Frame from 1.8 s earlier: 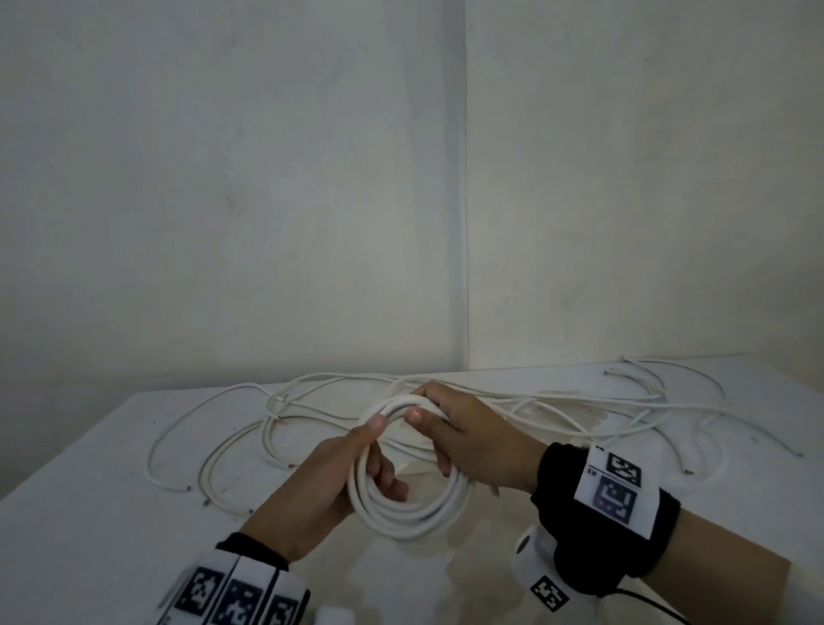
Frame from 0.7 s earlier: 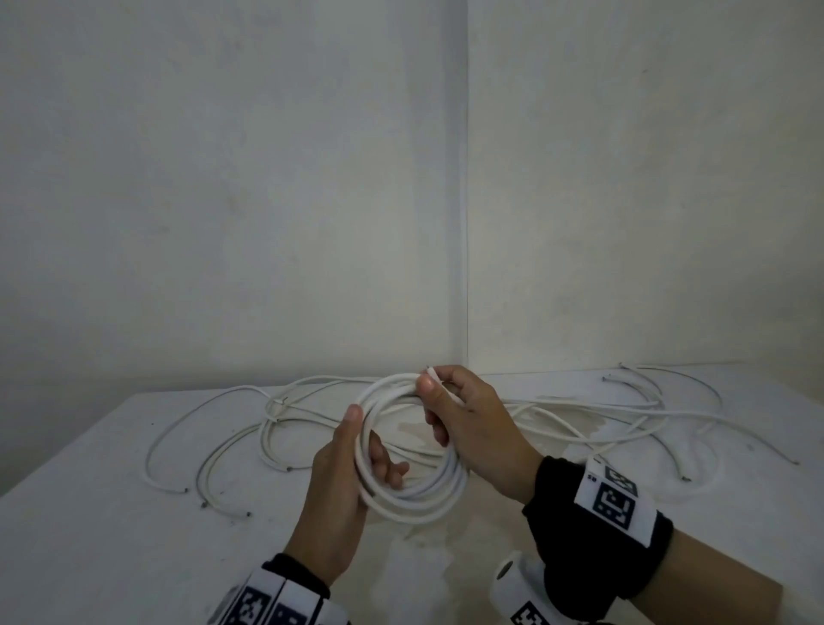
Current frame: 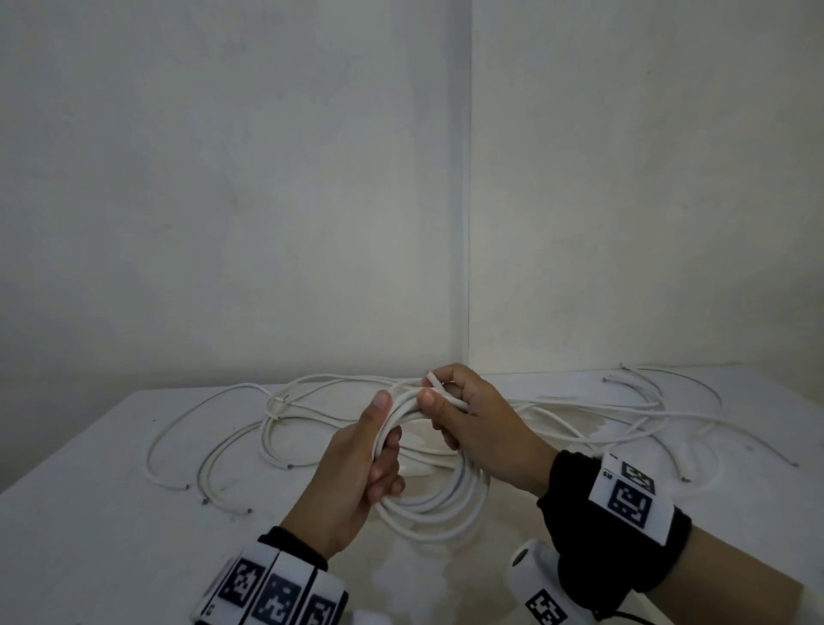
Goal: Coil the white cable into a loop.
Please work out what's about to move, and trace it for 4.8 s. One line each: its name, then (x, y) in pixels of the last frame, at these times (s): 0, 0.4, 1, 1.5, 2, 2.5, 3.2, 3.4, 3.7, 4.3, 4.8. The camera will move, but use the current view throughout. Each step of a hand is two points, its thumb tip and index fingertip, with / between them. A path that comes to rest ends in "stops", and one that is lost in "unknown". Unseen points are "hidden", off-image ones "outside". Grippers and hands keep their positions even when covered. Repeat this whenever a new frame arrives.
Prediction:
coiled white cable: (429, 466) (424, 478) (422, 470) (424, 468) (419, 465) (416, 468) (422, 496) (423, 496) (427, 479) (448, 496) (437, 499)
left hand: (390, 392)/(401, 443) (386, 402)/(394, 452) (378, 403)/(382, 453) (382, 400)/(393, 449) (381, 399)/(377, 447) (372, 390)/(384, 448) (403, 411)/(399, 466) (404, 411)/(399, 462) (383, 389)/(391, 444) (422, 389)/(436, 433) (412, 400)/(409, 445)
right hand: (414, 388)/(421, 384) (426, 400)/(432, 396) (443, 379)/(455, 396) (450, 358)/(457, 377) (438, 387)/(438, 410) (426, 396)/(404, 394) (428, 384)/(429, 407) (426, 386)/(428, 407) (404, 415)/(406, 429) (408, 453)/(415, 420) (415, 415)/(429, 418)

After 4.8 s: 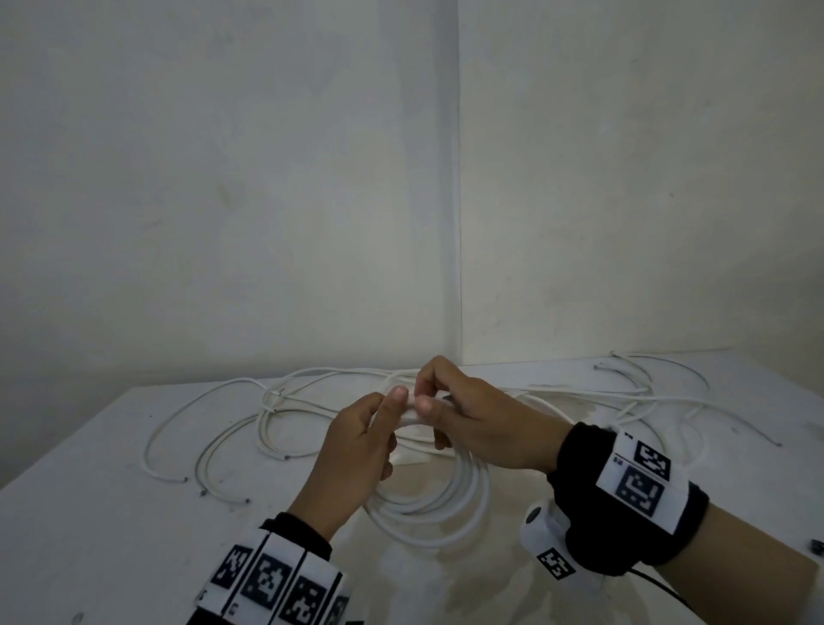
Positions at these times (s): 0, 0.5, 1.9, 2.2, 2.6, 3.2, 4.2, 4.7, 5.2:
coiled white cable: (429, 481) (438, 479) (432, 459) (439, 441) (440, 425) (445, 434) (441, 441) (427, 428) (427, 437)
left hand: (404, 386)/(402, 430) (411, 393)/(407, 435) (418, 397)/(422, 413) (382, 394)/(412, 394) (386, 401)/(392, 397) (439, 418)/(424, 400) (415, 405)/(415, 401) (398, 389)/(399, 394) (403, 401)/(407, 402)
right hand: (407, 400)/(420, 402) (423, 381)/(437, 388) (426, 385)/(427, 400) (445, 373)/(456, 397) (447, 376)/(444, 389) (446, 378)/(452, 397) (462, 375)/(445, 389) (453, 351)/(431, 383) (408, 418)/(409, 354)

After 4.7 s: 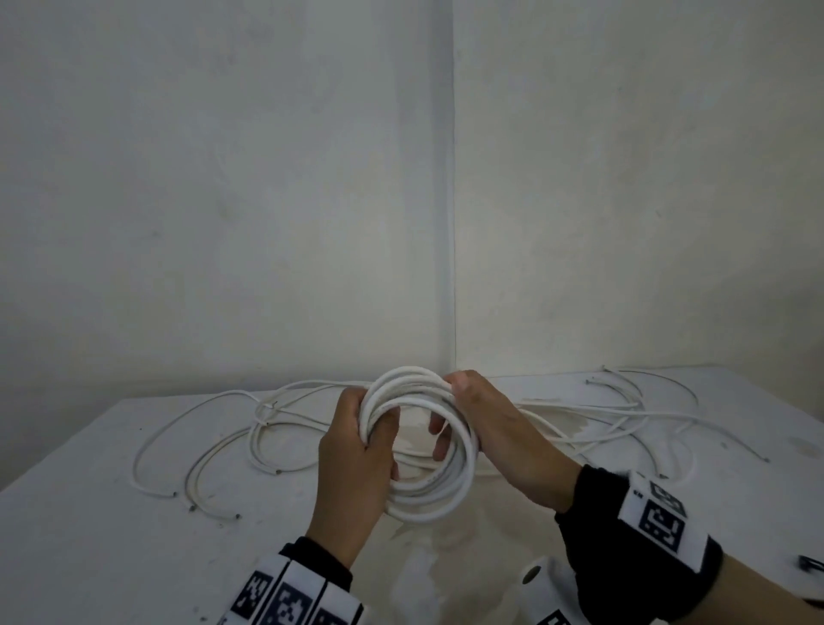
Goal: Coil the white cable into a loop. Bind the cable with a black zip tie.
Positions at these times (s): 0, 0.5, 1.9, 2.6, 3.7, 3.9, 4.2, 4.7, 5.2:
coiled white cable: (420, 443) (420, 452) (459, 461) (560, 471) (658, 524) (640, 518) (597, 504) (497, 478) (476, 475)
black zip tie: hidden hidden hidden hidden (802, 566) (771, 545) (697, 473) (510, 464) (467, 482)
left hand: (392, 404)/(393, 409) (397, 415)/(401, 417) (445, 431)/(447, 428) (533, 390)/(544, 442) (618, 437)/(623, 484) (605, 434)/(607, 478) (561, 421)/(565, 464) (461, 412)/(469, 454) (438, 425)/(458, 465)
right hand: (447, 367)/(425, 398) (401, 433)/(403, 369) (440, 413)/(443, 408) (558, 367)/(580, 420) (809, 570)/(815, 552) (798, 548)/(787, 537) (693, 448)/(686, 448) (514, 457)/(517, 460) (489, 461)/(500, 461)

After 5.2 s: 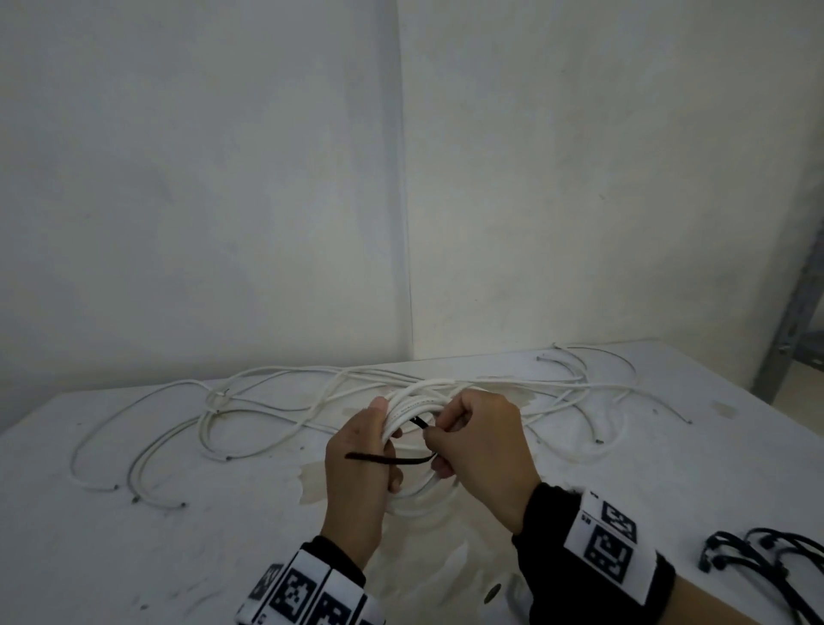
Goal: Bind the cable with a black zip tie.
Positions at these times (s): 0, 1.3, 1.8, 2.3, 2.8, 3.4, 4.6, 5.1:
coiled white cable: (415, 447) (426, 457) (426, 473) (428, 472) (425, 476) (429, 476) (424, 472) (438, 491)
black zip tie: (406, 455) (412, 401) (420, 425) (424, 427) (422, 430) (422, 430) (409, 420) (428, 446)
left hand: (379, 402)/(396, 439) (379, 389)/(406, 398) (387, 392)/(412, 414) (391, 396)/(418, 399) (388, 401)/(411, 403) (386, 404)/(412, 406) (395, 406)/(415, 409) (417, 418)/(437, 434)
right hand: (429, 434)/(437, 432) (422, 409)/(427, 417) (410, 413)/(420, 438) (413, 418)/(422, 445) (411, 421)/(420, 446) (416, 420)/(423, 441) (416, 423)/(463, 422) (416, 398)/(415, 411)

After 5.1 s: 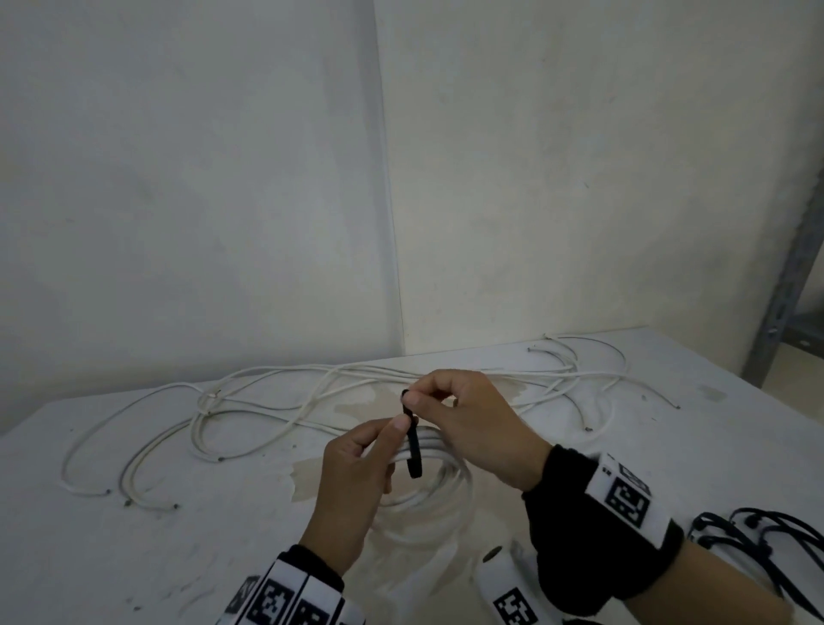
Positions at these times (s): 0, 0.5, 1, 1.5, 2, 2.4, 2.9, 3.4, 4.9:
coiled white cable: (424, 482) (422, 477) (420, 475) (386, 464) (385, 436) (383, 420) (374, 417) (364, 444) (304, 472)
black zip tie: (413, 438) (403, 405) (409, 385) (364, 397) (378, 378) (375, 369) (374, 364) (362, 389) (299, 420)
left hand: (403, 411)/(422, 426) (395, 403)/(415, 427) (400, 393)/(410, 421) (340, 375)/(359, 398) (334, 389)/(354, 420) (315, 395)/(343, 392) (309, 398)/(321, 392) (304, 404)/(326, 414) (244, 439)/(265, 422)
right hand: (400, 391)/(399, 403) (388, 381)/(390, 390) (394, 357)/(407, 371) (385, 409)/(390, 433) (401, 372)/(393, 399) (405, 371)/(393, 397) (409, 364)/(382, 393) (389, 390)/(363, 414) (285, 415)/(295, 441)

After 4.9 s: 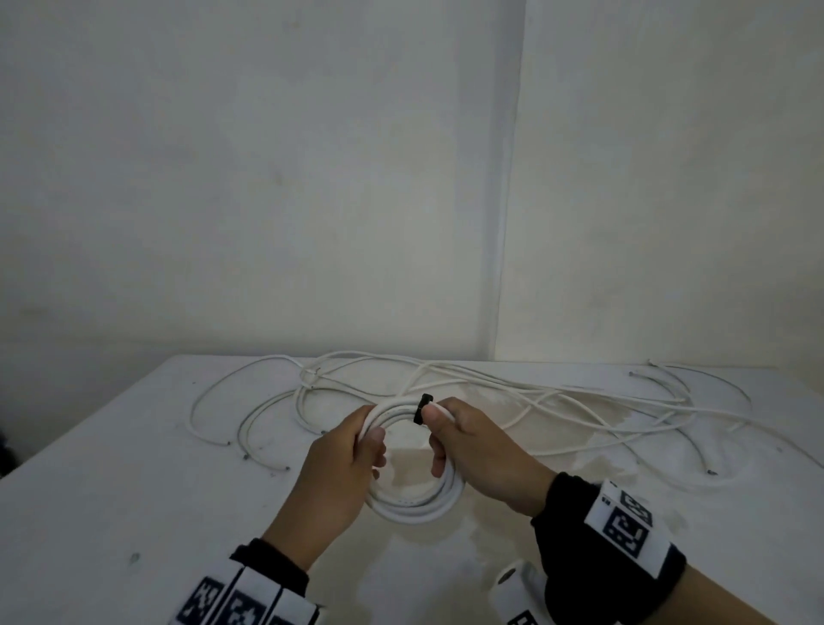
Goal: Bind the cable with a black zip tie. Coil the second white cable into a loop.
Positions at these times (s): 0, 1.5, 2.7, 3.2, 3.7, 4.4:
coiled white cable: (411, 460) (152, 504) (99, 508) stops
black zip tie: (422, 408) (174, 455) hidden (148, 462) stops
long loose white cable: (412, 380) (412, 380) (412, 380) (412, 380) (400, 398) (408, 311)
left hand: (376, 419)/(393, 405) (110, 461)/(129, 463) (260, 384)/(256, 379) (313, 375)/(300, 383) (336, 373)/(328, 375) (327, 315)/(306, 340)
right hand: (419, 402)/(423, 429) (209, 444)/(233, 429) (395, 389)/(404, 379) (416, 384)/(417, 369) (405, 380)/(400, 377) (465, 321)/(473, 323)

